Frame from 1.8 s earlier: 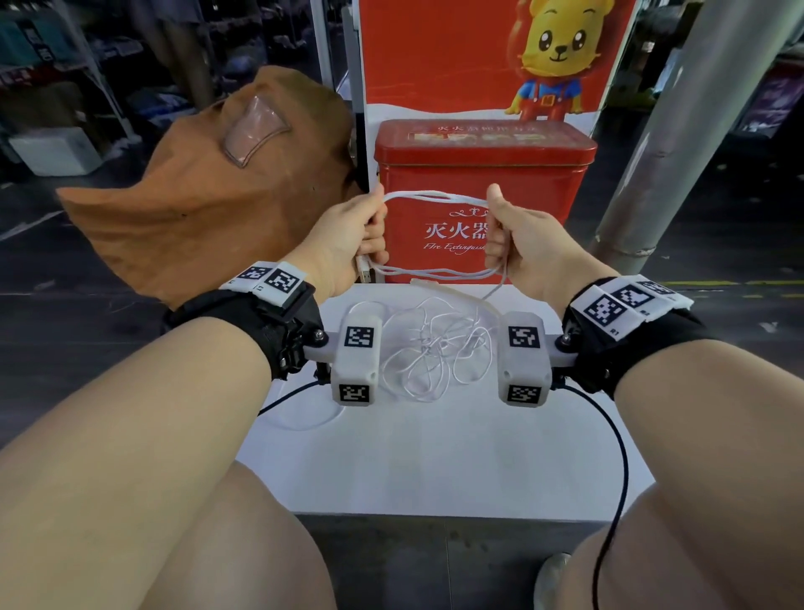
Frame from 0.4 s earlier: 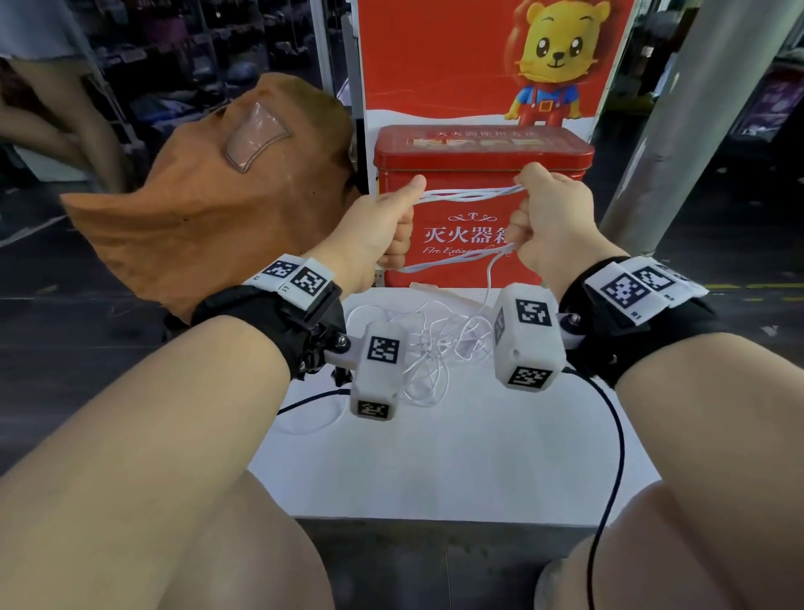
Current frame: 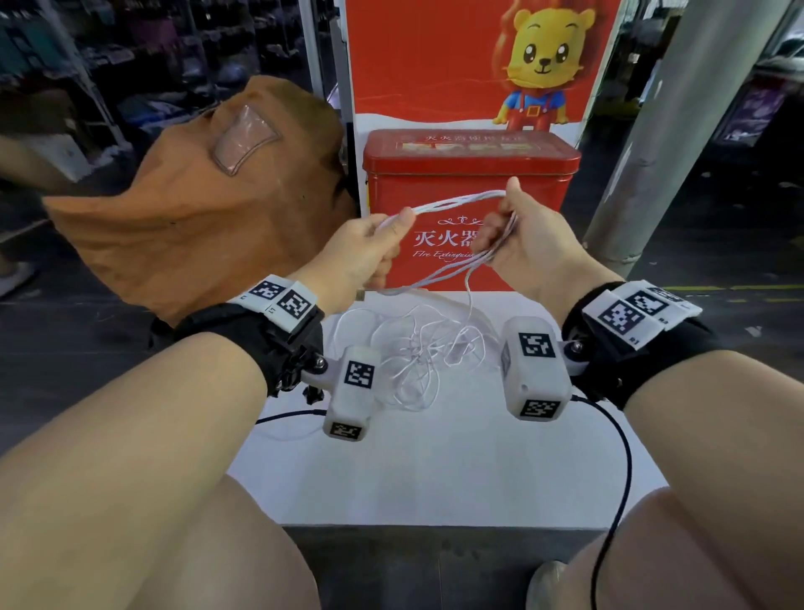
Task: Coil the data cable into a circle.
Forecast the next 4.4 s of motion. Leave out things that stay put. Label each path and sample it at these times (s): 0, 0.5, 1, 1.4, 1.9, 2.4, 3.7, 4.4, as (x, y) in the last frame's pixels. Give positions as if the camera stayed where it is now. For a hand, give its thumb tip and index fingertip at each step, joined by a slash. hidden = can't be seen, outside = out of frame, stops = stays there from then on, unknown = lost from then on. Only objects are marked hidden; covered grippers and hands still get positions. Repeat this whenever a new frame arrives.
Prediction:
white data cable: (450, 269) (454, 275) (419, 239) (375, 237) (386, 235) (415, 237) (387, 242) (426, 310)
left hand: (410, 212)/(399, 240) (457, 266)/(466, 253) (425, 230)/(433, 247) (372, 205)/(385, 218) (365, 214)/(378, 227) (409, 232)/(418, 241) (391, 239)/(391, 250) (420, 237)/(386, 264)
right hand: (509, 182)/(506, 211) (525, 159)/(528, 202) (456, 221)/(427, 250) (406, 328)/(406, 297) (462, 200)/(456, 208) (463, 204)/(471, 189) (435, 288)/(435, 290) (435, 253)/(443, 268)

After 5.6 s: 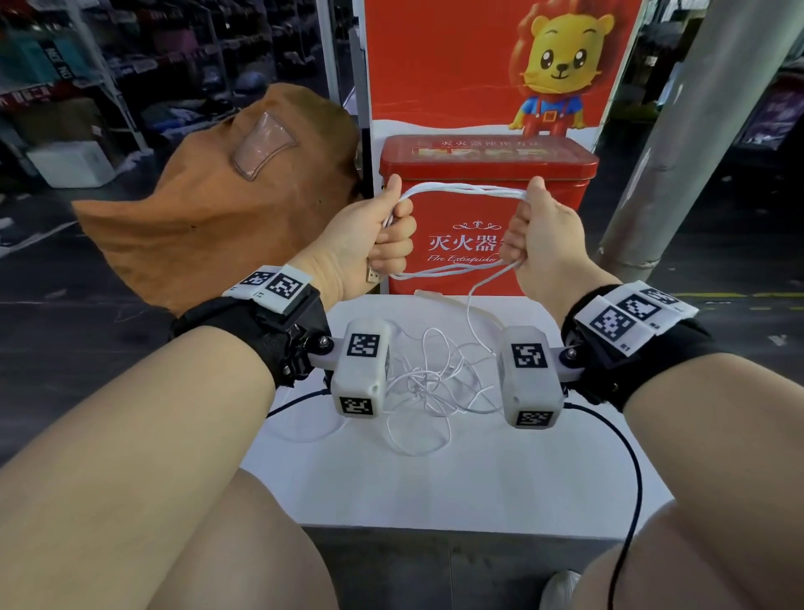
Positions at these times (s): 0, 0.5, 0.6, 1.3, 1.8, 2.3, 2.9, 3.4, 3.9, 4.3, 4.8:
white data cable: (455, 268) (434, 232) (431, 232) (428, 277) (414, 281) (404, 292) (415, 305) (424, 316) (422, 326) (417, 319) (409, 288)
left hand: (400, 176)/(401, 217) (348, 170)/(348, 201) (345, 170)/(346, 200) (393, 185)/(396, 213) (396, 186)/(409, 211) (416, 207)/(421, 240) (411, 217)/(408, 249) (417, 229)/(431, 240) (425, 242)/(415, 272) (413, 257)/(393, 266) (386, 210)/(375, 233)
right hand: (534, 183)/(526, 216) (475, 254)/(473, 269) (470, 279)/(465, 287) (450, 288)/(440, 271) (451, 297)/(418, 295) (422, 291)/(423, 281) (418, 275)/(443, 276) (406, 282)/(419, 269) (425, 278)/(423, 254) (478, 274)/(472, 272) (441, 266)/(439, 273)

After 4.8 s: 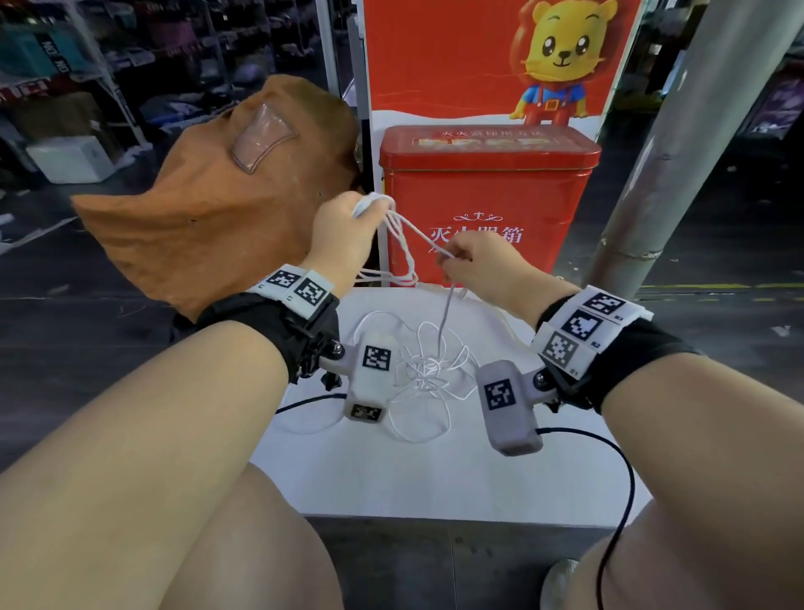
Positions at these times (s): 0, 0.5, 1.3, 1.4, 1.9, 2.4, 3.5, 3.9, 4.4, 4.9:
white data cable: (410, 279) (425, 275) (438, 312) (435, 315) (445, 330) (440, 286) (454, 318) (454, 324) (455, 277) (459, 280)
left hand: (386, 201)/(375, 224) (379, 192)/(374, 216) (419, 216)/(418, 242) (424, 218)/(425, 243) (451, 209)/(418, 254) (414, 209)/(395, 233) (426, 197)/(388, 237) (442, 210)/(417, 238) (414, 189)/(398, 228) (415, 198)/(404, 234)
right hand: (441, 257)/(440, 264) (486, 308)/(473, 301) (442, 236)/(427, 235) (428, 239)/(419, 242) (432, 230)/(485, 243) (513, 196)/(517, 236) (494, 255)/(477, 239) (459, 225)/(473, 260) (520, 170)/(531, 220) (530, 165)/(535, 219)

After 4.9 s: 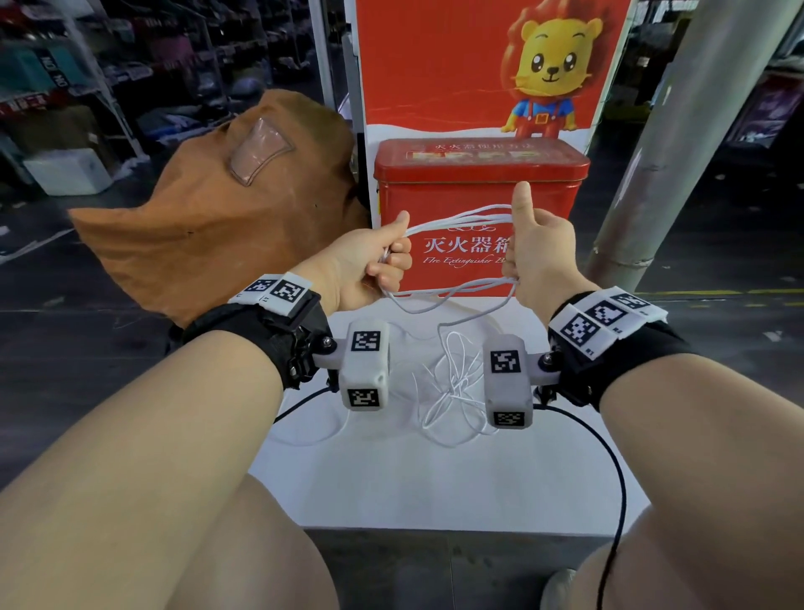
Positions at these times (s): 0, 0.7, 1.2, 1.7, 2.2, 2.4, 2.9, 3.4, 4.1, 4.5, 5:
white data cable: (452, 291) (444, 301) (440, 306) (443, 334) (443, 334) (444, 328) (437, 289) (443, 290) (441, 286) (430, 267) (427, 258)
left hand: (408, 211)/(398, 247) (398, 245)/(400, 258) (390, 208)/(378, 239) (407, 232)/(406, 261) (409, 220)/(398, 253) (418, 214)/(404, 248) (372, 201)/(367, 234) (400, 208)/(396, 247) (402, 198)/(387, 233) (361, 190)/(352, 221) (354, 189)/(349, 222)
right hand: (520, 178)/(526, 230) (492, 207)/(503, 233) (446, 227)/(458, 256) (446, 256)/(465, 257) (436, 231)/(450, 269) (456, 197)/(474, 238) (476, 212)/(469, 242) (514, 197)/(501, 218) (508, 197)/(501, 220) (452, 250)/(445, 267) (455, 268)/(450, 275)

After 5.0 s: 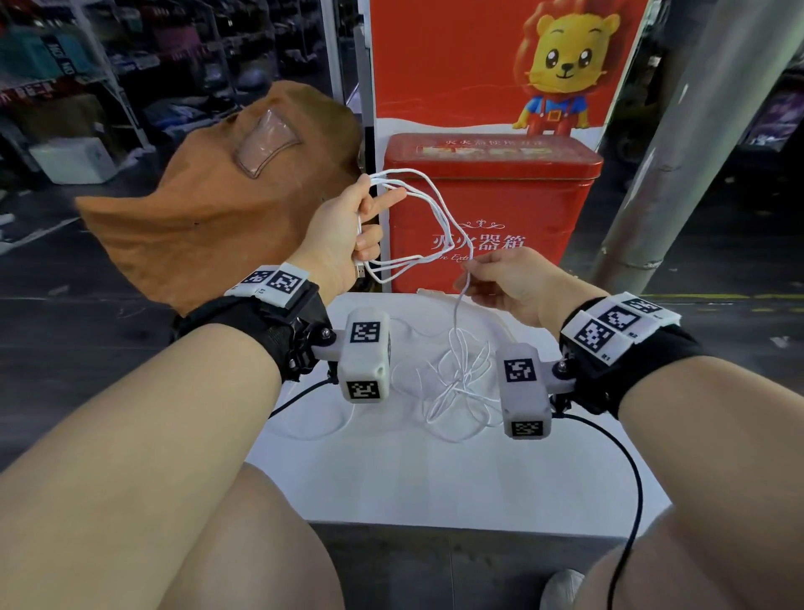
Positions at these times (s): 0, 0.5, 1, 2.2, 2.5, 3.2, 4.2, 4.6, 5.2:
white data cable: (437, 254) (428, 250) (430, 252) (425, 279) (422, 272) (404, 240) (418, 245) (458, 292) (460, 271)
left hand: (366, 182)/(360, 215) (364, 174)/(370, 211) (371, 171)/(377, 209) (401, 192)/(402, 229) (400, 186)/(413, 217) (342, 169)/(357, 200) (370, 182)/(375, 215) (427, 209)/(410, 237) (400, 181)/(388, 216)
right hand: (465, 265)/(460, 272) (463, 265)/(450, 259) (443, 275)/(446, 281) (427, 289)/(432, 257) (428, 255)/(443, 233) (467, 233)/(461, 248) (461, 255)/(481, 299) (476, 268)/(467, 203) (515, 205)/(511, 227)

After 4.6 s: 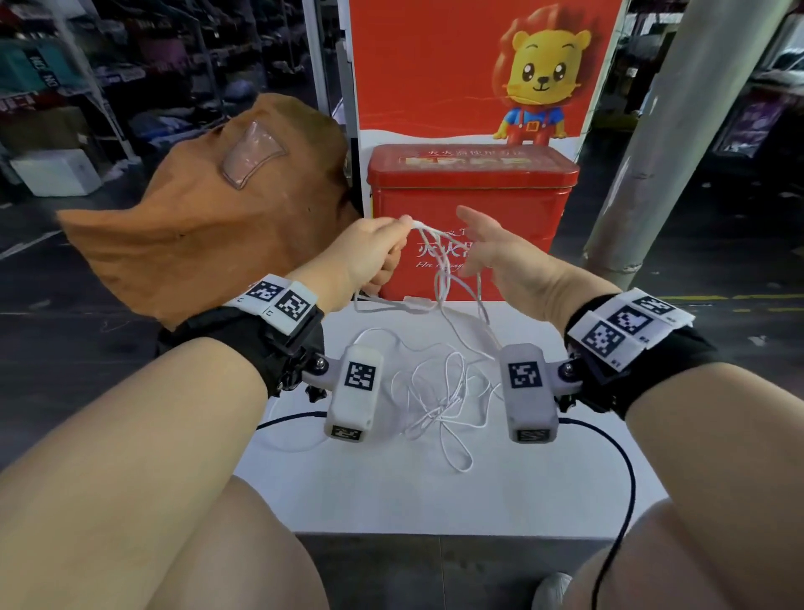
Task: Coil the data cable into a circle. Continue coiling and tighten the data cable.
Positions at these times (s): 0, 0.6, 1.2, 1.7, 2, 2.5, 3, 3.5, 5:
white data cable: (440, 299) (441, 279) (439, 304) (398, 276) (426, 291) (407, 276) (376, 276) (391, 300) (448, 350)
left hand: (408, 219)/(392, 246) (381, 192)/(369, 227) (415, 181)/(409, 217) (357, 181)/(365, 217) (394, 182)/(391, 220) (354, 177)/(366, 202) (328, 195)/(337, 227) (360, 215)/(378, 230) (452, 247)/(443, 302)
right hand: (456, 276)/(447, 212) (493, 213)/(489, 235) (441, 286)/(440, 296) (467, 294)/(449, 300) (491, 307)/(485, 313) (437, 321)/(431, 337) (468, 261)/(452, 274) (406, 296)/(402, 300) (444, 272)/(436, 265)

